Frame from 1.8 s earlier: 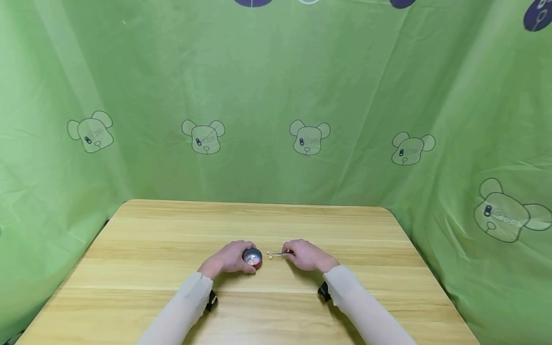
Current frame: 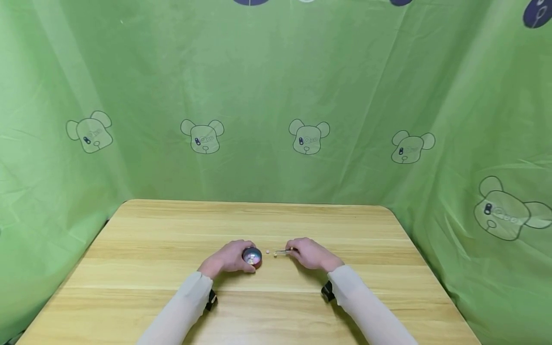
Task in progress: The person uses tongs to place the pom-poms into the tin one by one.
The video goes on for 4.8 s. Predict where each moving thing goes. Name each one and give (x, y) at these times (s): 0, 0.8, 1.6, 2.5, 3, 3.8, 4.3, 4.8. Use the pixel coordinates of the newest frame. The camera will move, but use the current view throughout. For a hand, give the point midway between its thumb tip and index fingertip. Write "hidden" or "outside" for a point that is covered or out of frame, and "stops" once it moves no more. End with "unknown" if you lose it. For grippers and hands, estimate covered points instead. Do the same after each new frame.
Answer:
small metal tongs: (287, 252) (292, 248) (287, 248) (276, 245) (268, 247) (266, 249) (267, 250) (273, 247)
yellow pom-pom: (275, 255) (280, 251) (275, 250) (263, 247) (256, 250) (254, 252) stops
right hand: (300, 252) (305, 249) (302, 248) (288, 246) (283, 247) (281, 249) (281, 249) (288, 247)

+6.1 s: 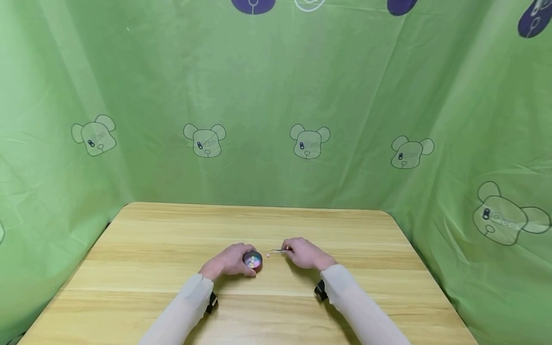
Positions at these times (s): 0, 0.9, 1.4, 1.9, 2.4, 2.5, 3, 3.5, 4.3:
small metal tongs: (282, 250) (280, 253) (280, 253) (284, 252) (291, 253) (292, 253) (294, 251) (291, 251) (277, 251)
pale pink pom-pom: (267, 255) (268, 255) (268, 255) (272, 255) (278, 255) (280, 255) (282, 253) (278, 252) (265, 252)
right hand: (296, 251) (294, 253) (294, 253) (298, 253) (304, 254) (305, 253) (309, 251) (305, 251) (293, 251)

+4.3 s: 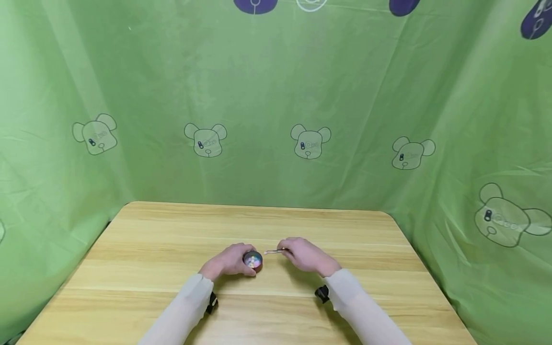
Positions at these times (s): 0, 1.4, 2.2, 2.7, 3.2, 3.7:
small metal tongs: (277, 251) (266, 255) (275, 251) (299, 249) (304, 254) (301, 255)
pale pink pom-pom: (265, 252) (254, 258) hidden hidden hidden hidden
right hand: (293, 251) (280, 255) (291, 252) (312, 251) (318, 255) (316, 258)

